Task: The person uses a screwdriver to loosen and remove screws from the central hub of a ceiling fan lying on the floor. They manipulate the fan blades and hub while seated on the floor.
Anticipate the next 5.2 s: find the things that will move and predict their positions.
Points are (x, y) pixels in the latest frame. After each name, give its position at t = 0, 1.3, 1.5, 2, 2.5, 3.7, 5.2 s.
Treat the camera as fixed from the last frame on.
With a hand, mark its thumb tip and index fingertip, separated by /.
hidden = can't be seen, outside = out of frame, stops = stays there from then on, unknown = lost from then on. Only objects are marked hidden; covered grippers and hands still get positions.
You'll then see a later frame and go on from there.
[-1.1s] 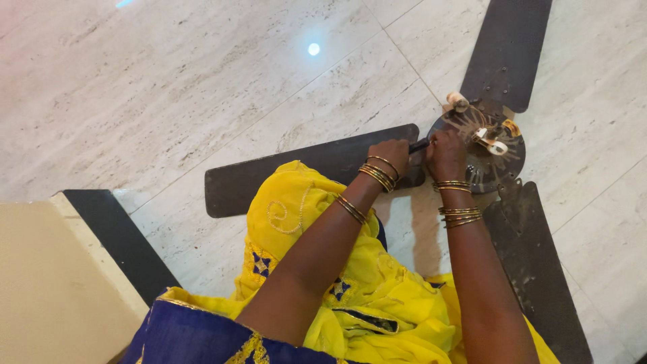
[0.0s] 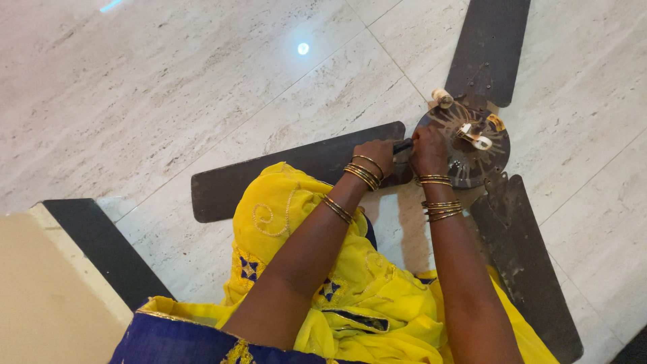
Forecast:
black-handled screwdriver: (402, 146) (402, 147) (403, 148) (402, 148) (403, 149) (403, 148) (398, 160)
left hand: (392, 159)/(391, 151) (392, 161)/(388, 155) (393, 162)/(390, 152) (390, 161)/(389, 154) (390, 163)/(388, 154) (393, 162)/(392, 154) (394, 175)/(391, 155)
right hand: (416, 140)/(416, 139) (413, 142)/(415, 140) (413, 140)/(414, 139) (412, 142)/(415, 139) (413, 141)/(415, 141) (412, 141)/(416, 140) (432, 234)/(437, 234)

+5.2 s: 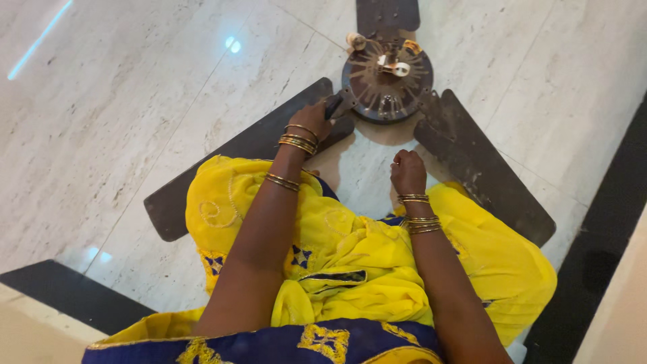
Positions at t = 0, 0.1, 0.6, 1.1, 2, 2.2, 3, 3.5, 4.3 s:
black-handled screwdriver: (333, 106) (332, 107) (337, 113) (338, 115) (338, 112) (339, 110) (376, 138) (450, 106) outside
left hand: (333, 122)/(325, 105) (333, 124)/(323, 111) (339, 128)/(329, 120) (339, 130)/(330, 120) (337, 125)/(330, 118) (338, 126)/(330, 118) (366, 148)/(372, 131) (374, 151)/(368, 113) (373, 146)/(369, 118)
right hand: (393, 165)/(397, 163) (394, 169)/(399, 166) (397, 168)/(397, 164) (396, 167)/(398, 162) (393, 167)/(399, 157) (393, 165)/(400, 154) (376, 141)/(380, 134) (471, 113)/(479, 108) outside

